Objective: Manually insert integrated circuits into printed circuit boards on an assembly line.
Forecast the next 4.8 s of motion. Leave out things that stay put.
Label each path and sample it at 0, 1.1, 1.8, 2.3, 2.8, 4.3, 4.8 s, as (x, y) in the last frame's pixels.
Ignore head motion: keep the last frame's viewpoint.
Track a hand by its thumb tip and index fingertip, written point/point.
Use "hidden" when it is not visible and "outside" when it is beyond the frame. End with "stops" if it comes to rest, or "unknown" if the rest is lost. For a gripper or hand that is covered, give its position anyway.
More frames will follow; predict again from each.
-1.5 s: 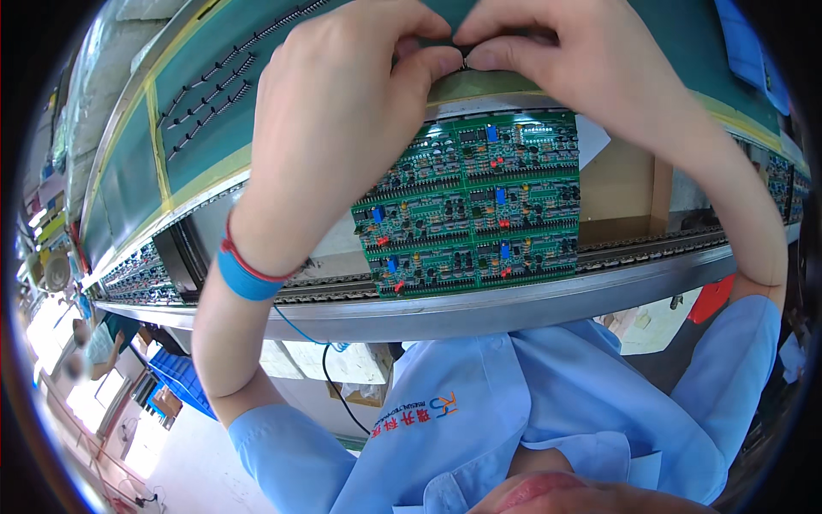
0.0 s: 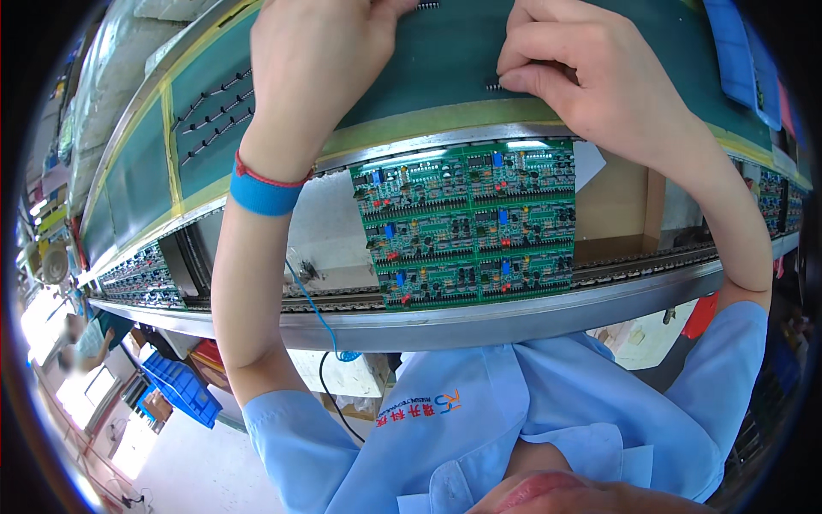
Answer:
black DIP integrated circuit: (425, 4) hidden hidden (416, 91) (417, 91) (359, 95) (389, 93)
left hand: (388, 4)/outside (365, 134)/(403, 100) (390, 141)/(395, 110) (395, 97)/(389, 99) (404, 91)/(389, 97) (310, 112)/(327, 85) (336, 135)/(362, 104)
right hand: (502, 81)/(514, 64) (486, 116)/(425, 82) (457, 124)/(439, 104) (427, 83)/(440, 78) (423, 75)/(436, 72) (410, 112)/(414, 106) (435, 121)/(407, 105)

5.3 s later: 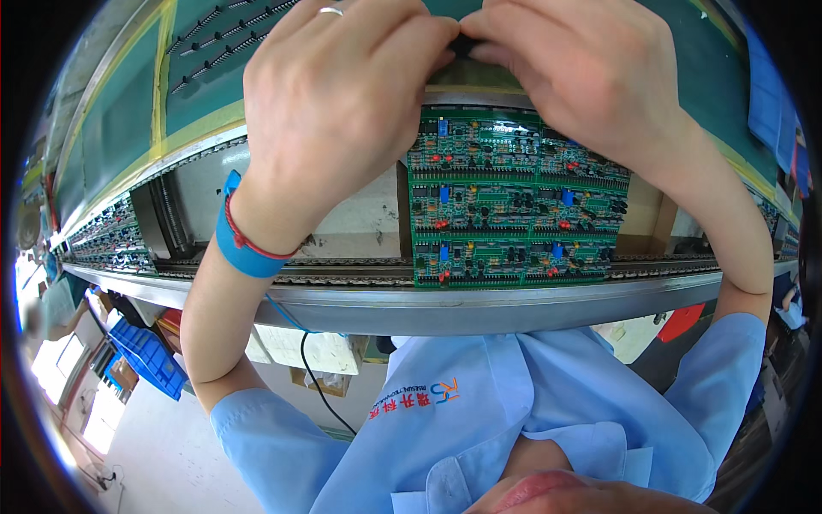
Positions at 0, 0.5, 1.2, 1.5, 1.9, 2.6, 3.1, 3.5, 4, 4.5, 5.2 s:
black DIP integrated circuit: (501, 43) (519, 51) stops
black DIP integrated circuit: (462, 45) (464, 32) (466, 29) (454, 33) (507, 24) (597, 201) stops
left hand: (404, 50)/(433, 28) (447, 17)/(429, 25) (442, 9)/(424, 18) (433, 26)/(424, 34) (416, 33)/outside (489, 248)/(517, 225) (479, 261)/(509, 233) (481, 265)/(512, 235) (480, 266)/(510, 237) (481, 273)/(512, 243) (480, 292)/(508, 254)
right hand: (504, 67)/(503, 41) (479, 20)/(495, 24) (484, 20)/(493, 22) (485, 27)/(489, 26) (544, 51)/(545, 33) (612, 208)/(621, 200) (615, 209)/(620, 196) (619, 211)/(624, 195) (617, 207)/(624, 195) (621, 210)/(625, 196) (622, 211)/(616, 197)

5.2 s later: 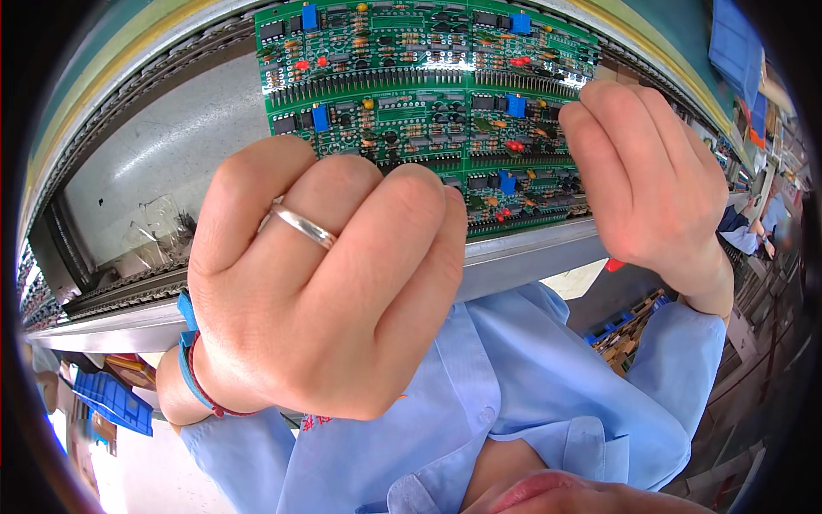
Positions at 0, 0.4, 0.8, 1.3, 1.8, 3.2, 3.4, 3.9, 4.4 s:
black DIP integrated circuit: outside outside outside outside outside (564, 56) (567, 55) (549, 50) (549, 50)
black DIP integrated circuit: outside outside outside outside outside (397, 23) (398, 22) (405, 46) (389, 28)
left hand: (402, 260)/(434, 198) (388, 237)/(430, 195) (396, 226)/(429, 177) outside outside (339, 47)/(354, 16) (339, 53)/(337, 17) (337, 59)/(359, 23) (325, 42)/(359, 11)
right hand: (584, 131)/(579, 111) (579, 131)/(583, 102) (586, 148)/(590, 114) (610, 7)/outside outside (589, 64)/(597, 42) (593, 66)/(600, 41) (616, 73)/(623, 40) (615, 98)/(625, 79)

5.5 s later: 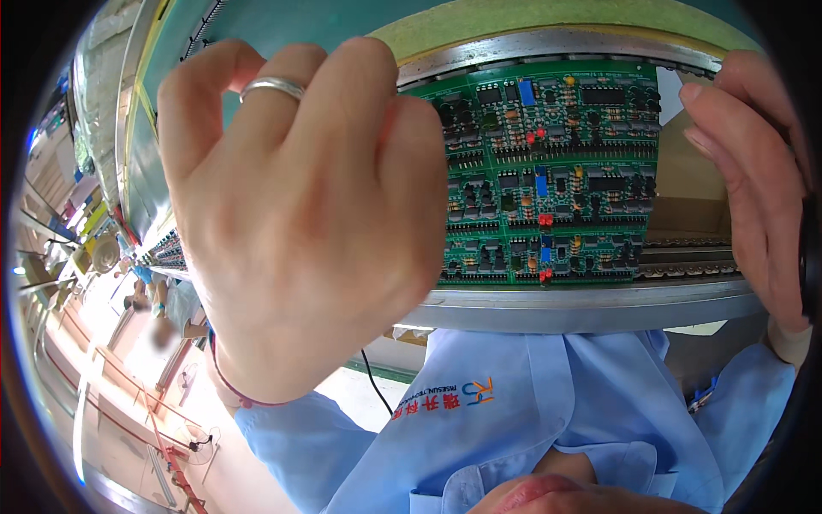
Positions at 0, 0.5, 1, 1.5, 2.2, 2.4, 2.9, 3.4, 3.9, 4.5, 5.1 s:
black DIP integrated circuit: hidden hidden outside outside outside outside outside outside (477, 4) hidden hidden
left hand: (441, 103)/(459, 97) (321, 119)/(344, 93) outside outside outside (453, 6)/(418, 27) outside outside (426, 17)/outside (411, 13)/outside (414, 33)/(437, 4)
right hand: (754, 270)/(758, 266) (693, 344)/(695, 334) outside (777, 368)/(770, 355) outside outside outside outside (536, 18)/outside outside outside

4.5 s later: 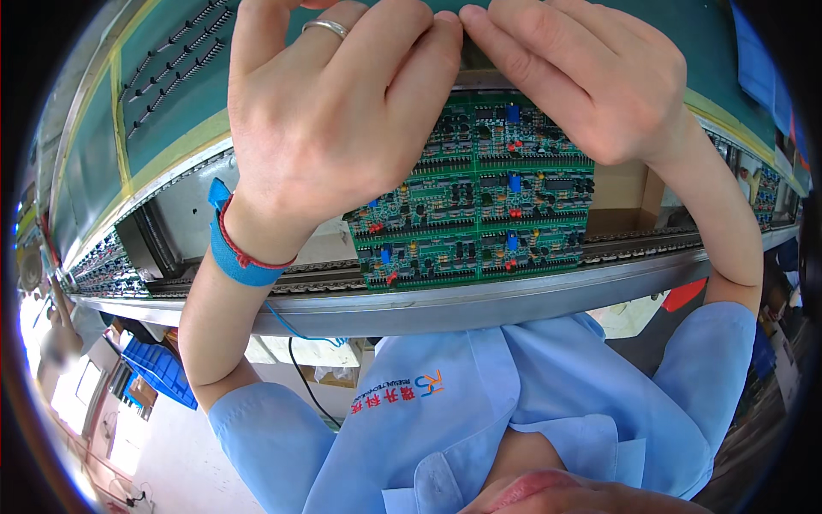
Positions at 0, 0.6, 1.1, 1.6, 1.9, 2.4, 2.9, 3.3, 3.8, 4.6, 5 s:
black DIP integrated circuit: hidden hidden hidden hidden hidden hidden hidden hidden hidden (338, 57) (371, 45)
left hand: (387, 43)/(443, 19) (386, 60)/(412, 39) (427, 32)/(434, 4) (346, 135)/(357, 80) (349, 151)/(359, 100) (340, 174)/(335, 131) (315, 192)/(308, 162) (277, 197)/(272, 177) (182, 122)/(178, 97) (307, 67)/(309, 49) (337, 35)/(326, 32)
right hand: (498, 28)/(495, 8) (507, 39)/(499, 11) (541, 67)/(538, 43) (572, 244)/(574, 229) (577, 243)/(576, 230) (581, 247)/(577, 231) (580, 246)/(579, 234) (582, 238)/(577, 229) (522, 66)/(496, 47) (357, 65)/(360, 43) (371, 38)/(401, 37)

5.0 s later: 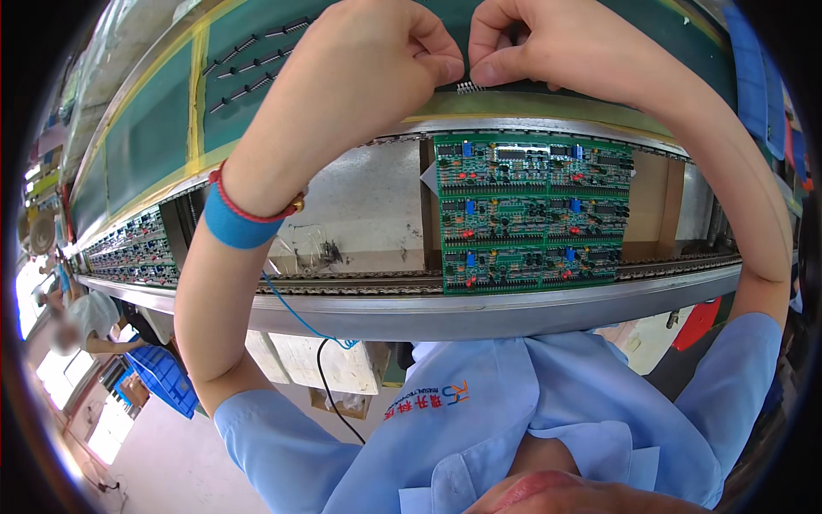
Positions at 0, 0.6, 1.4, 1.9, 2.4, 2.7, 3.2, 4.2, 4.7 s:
black DIP integrated circuit: (469, 85) (477, 90) (480, 82) hidden hidden hidden (500, 213) (492, 208) (487, 216)
left hand: (442, 70)/(428, 66) (441, 82)/(438, 90) (427, 79)/(456, 70) (434, 97)/(471, 81) (441, 85)/(470, 79) (441, 77)/(454, 63) (357, 113)/(359, 80) (345, 160)/(350, 141) (346, 117)/(359, 94)
right hand: (475, 80)/(493, 83) (481, 77)/(498, 77) (508, 93)/(517, 86) (523, 94)/(518, 74) (498, 81)/(499, 71) (499, 73)/(501, 56) (539, 213)/(528, 201) (547, 207)/(533, 198) (501, 31)/(486, 9)

